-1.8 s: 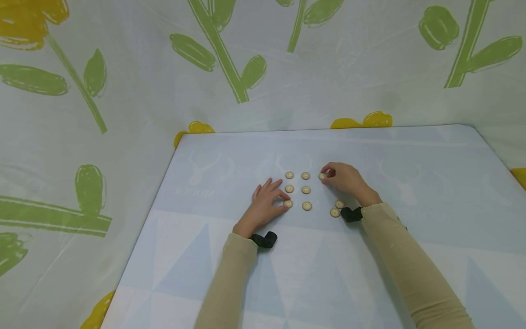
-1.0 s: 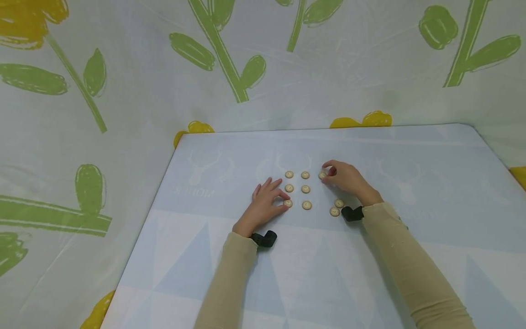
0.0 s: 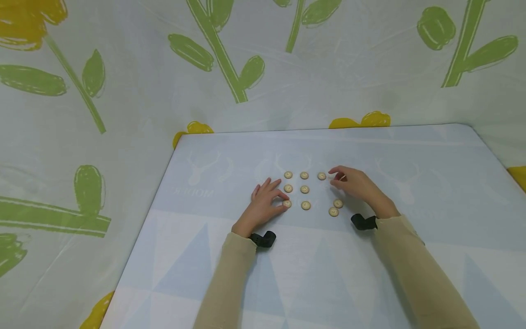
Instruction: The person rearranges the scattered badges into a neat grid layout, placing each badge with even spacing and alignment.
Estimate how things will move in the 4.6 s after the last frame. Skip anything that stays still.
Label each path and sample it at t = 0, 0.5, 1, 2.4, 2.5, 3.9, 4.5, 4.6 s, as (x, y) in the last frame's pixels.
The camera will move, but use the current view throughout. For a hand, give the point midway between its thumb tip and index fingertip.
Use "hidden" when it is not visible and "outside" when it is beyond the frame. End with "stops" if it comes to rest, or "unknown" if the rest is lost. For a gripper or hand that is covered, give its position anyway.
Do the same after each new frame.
round cream badge: (338, 203) (338, 203) (338, 203) (337, 203) (337, 203) (333, 198) (329, 194) (328, 193)
right hand: (329, 179) (334, 190) (334, 198) (336, 207) (336, 206) (332, 199) (329, 195) (327, 193)

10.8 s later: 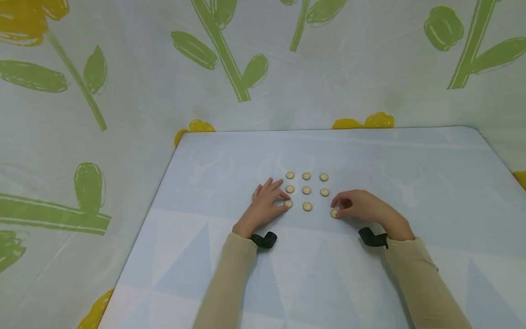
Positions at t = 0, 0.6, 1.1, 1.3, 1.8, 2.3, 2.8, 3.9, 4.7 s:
round cream badge: (335, 213) (337, 213) (337, 214) (337, 213) (336, 211) (330, 210) (327, 209) stops

